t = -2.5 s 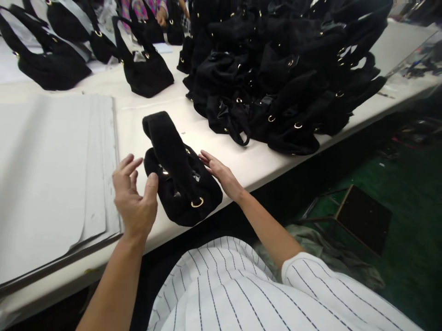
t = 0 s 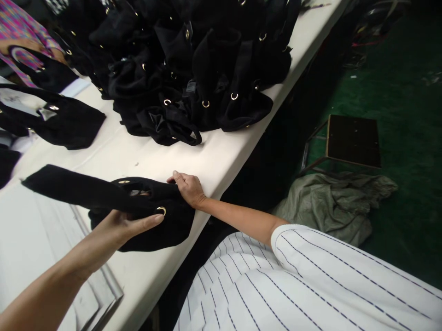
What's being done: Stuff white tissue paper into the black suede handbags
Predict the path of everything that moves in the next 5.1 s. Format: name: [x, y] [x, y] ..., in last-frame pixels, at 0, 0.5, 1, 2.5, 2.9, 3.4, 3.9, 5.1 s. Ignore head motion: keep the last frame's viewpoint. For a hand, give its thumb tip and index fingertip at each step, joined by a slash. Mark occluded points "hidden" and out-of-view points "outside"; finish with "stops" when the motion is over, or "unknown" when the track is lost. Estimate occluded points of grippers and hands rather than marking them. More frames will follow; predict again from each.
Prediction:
black suede handbag with gold rings: [145, 214] [147, 214] [145, 216] [125, 234] [126, 234] [123, 242] [116, 260] [124, 250]
left hand: [158, 217]/[161, 200] [158, 216]/[163, 194] [135, 229]/[144, 199] [101, 257]/[108, 259] [102, 255]/[75, 245] [140, 259]/[96, 261] [74, 280]/[89, 279] [114, 250]/[111, 253]
right hand: [173, 171]/[166, 183] [172, 172]/[163, 183] [173, 171]/[167, 183] [124, 217]/[122, 199] [121, 222]/[123, 208] [126, 223]/[132, 213] [108, 238]/[111, 229] [118, 245]/[118, 236]

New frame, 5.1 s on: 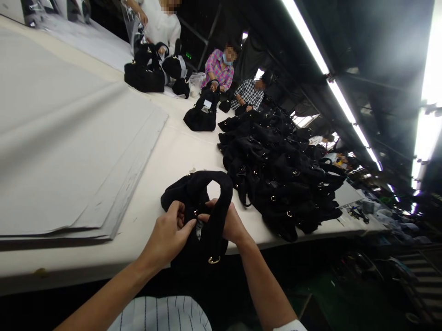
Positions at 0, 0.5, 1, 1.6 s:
black suede handbag with gold rings: [197, 223] [197, 223] [200, 221] [212, 199]
left hand: [197, 217]/[187, 213] [184, 200]/[181, 203] [200, 179]/[200, 177] [208, 185]/[204, 166]
right hand: [199, 217]/[202, 211] [210, 202]/[206, 202] unknown

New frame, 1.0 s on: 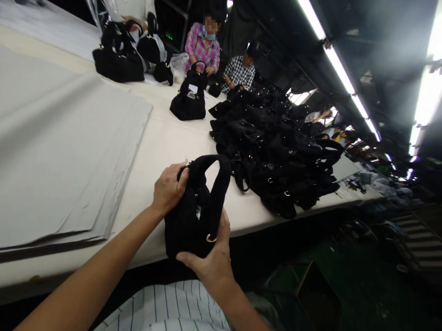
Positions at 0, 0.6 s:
black suede handbag with gold rings: [193, 211] [205, 189]
left hand: [188, 170]/[189, 168] [198, 175]/[194, 156]

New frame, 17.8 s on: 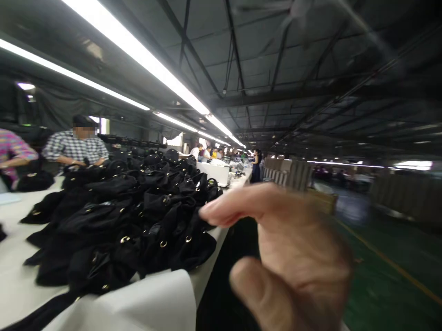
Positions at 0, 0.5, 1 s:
white tissue paper sheet: hidden outside [196, 270]

